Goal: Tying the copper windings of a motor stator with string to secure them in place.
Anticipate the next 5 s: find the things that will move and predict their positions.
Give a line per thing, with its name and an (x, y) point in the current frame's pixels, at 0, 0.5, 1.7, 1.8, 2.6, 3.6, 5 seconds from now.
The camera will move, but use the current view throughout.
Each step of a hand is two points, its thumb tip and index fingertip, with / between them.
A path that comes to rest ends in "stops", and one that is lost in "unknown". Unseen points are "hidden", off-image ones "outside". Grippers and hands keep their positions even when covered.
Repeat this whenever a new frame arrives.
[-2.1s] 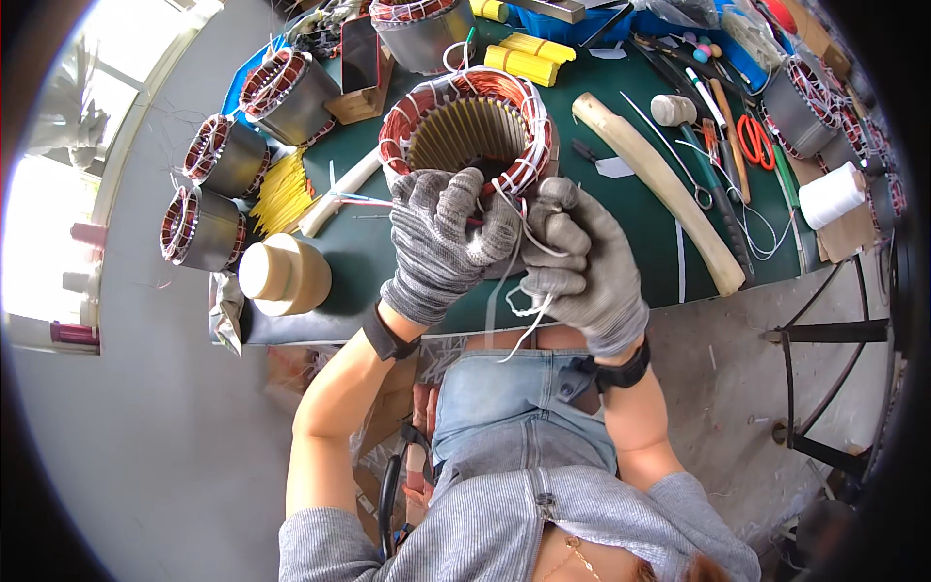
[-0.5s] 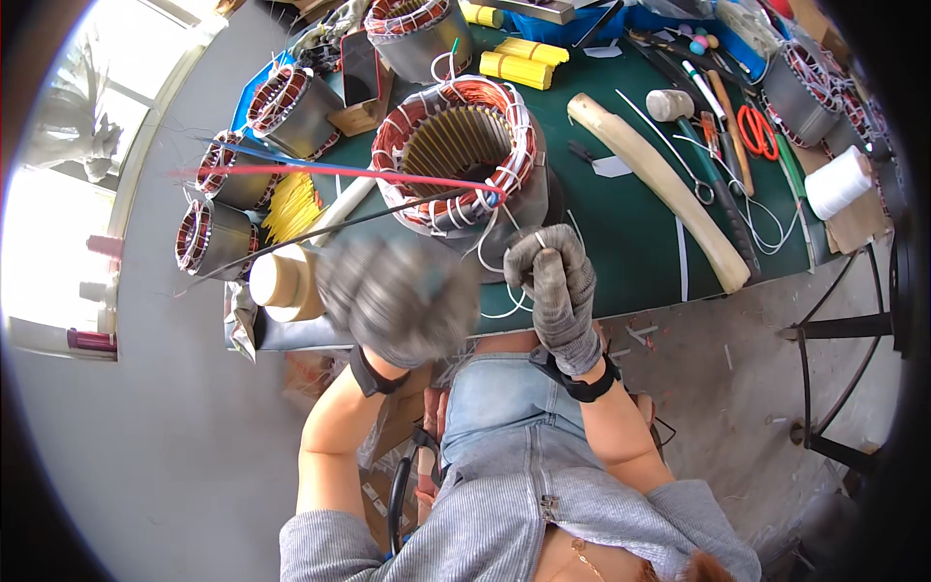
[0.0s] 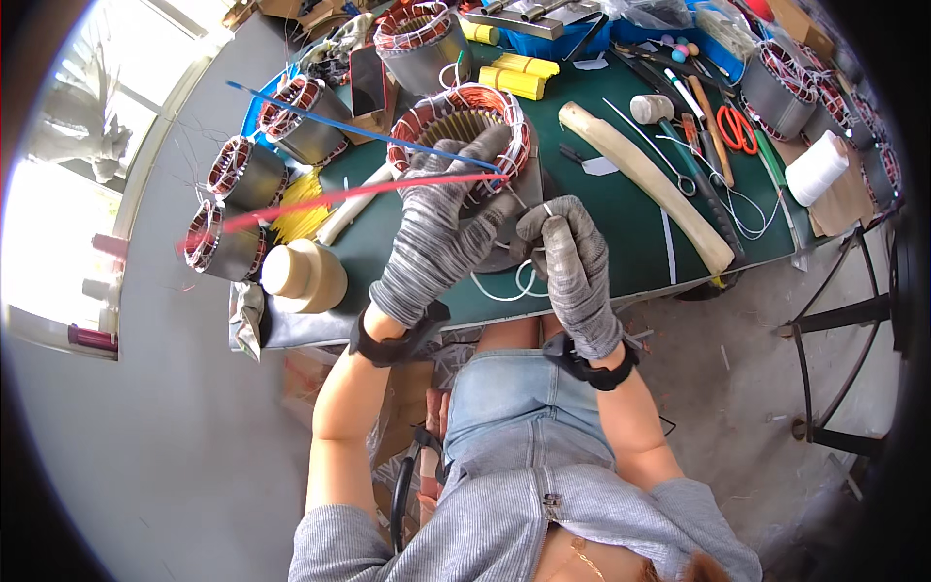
white binding string: (515, 276) (496, 228) (498, 218) (488, 232) (562, 232) (525, 263) (513, 272)
left hand: (509, 197)/(509, 160) (475, 188)/(477, 195) (479, 182)/(475, 159) (479, 185)/(477, 164) (478, 196)/(465, 184) (459, 188)/(457, 163) (432, 193)/(426, 159)
right hand: (554, 217)/(528, 229) (550, 190)/(531, 234) (518, 225)/(499, 231) (517, 228)/(498, 231) (505, 239)/(484, 246) (594, 302)/(585, 291) (574, 250)/(581, 233)

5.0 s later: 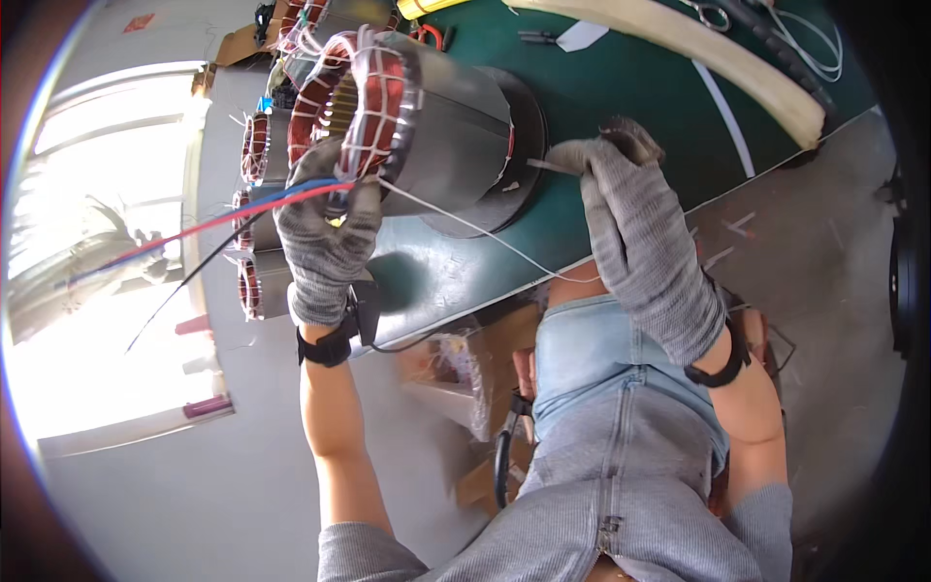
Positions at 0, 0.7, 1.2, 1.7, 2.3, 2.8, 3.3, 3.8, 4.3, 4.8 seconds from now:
motor stator with copper windings and lead wires: (404, 128) (376, 112) (364, 144) (388, 130) (393, 118) (384, 129) (370, 126) (385, 128) stops
white binding string: (495, 239) (608, 206) (500, 220) (583, 75) (524, 207) (433, 190) (463, 264) (529, 221) (464, 186) (608, 175)
left hand: (375, 177)/(348, 147) (389, 150)/(364, 106) (410, 146)/(244, 113) (411, 153)/(393, 126) (427, 143)/(397, 117) (422, 146)/(394, 124) (425, 161)/(397, 138) (417, 140)/(393, 113) (423, 141)/(395, 107) (416, 148)/(397, 130)
right hand: (577, 174)/(577, 145) (397, 148)/(373, 106) (337, 90)/(321, 83) (871, 164)/(823, 91) (452, 108)/(470, 79) (278, 101)/(280, 115) (457, 148)/(467, 189) (519, 82)/(515, 69) (446, 132)/(430, 104) (770, 358)/(773, 335)

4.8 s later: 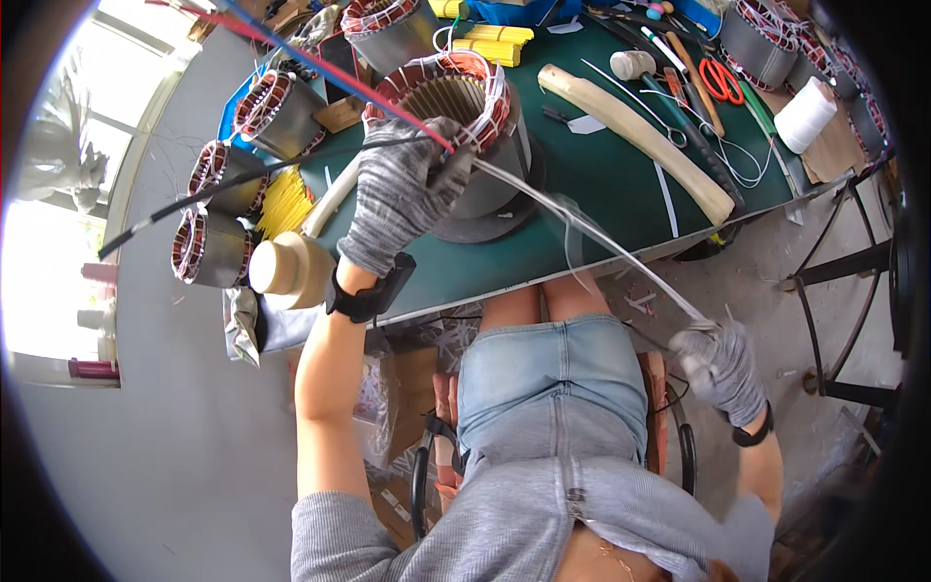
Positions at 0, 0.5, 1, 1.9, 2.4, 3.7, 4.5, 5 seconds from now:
white binding string: (575, 221) (501, 223) (432, 301) (475, 273) (479, 234) (567, 169) (486, 189) (552, 187)
left hand: (462, 155)/(451, 136) (445, 155)/(441, 135) (461, 153)/(456, 132) (454, 159)/(436, 118) (454, 160)/(446, 127) (449, 167)/(447, 132) (466, 166)/(452, 143) (438, 172)/(431, 135)
right hand: (685, 353)/(686, 339) (513, 193)/(520, 180) (508, 199)/(484, 223) (485, 235)/(476, 227) (498, 196)/(480, 213) (490, 63)/(475, 88) (517, 183)/(499, 208) (521, 75)/(513, 102)

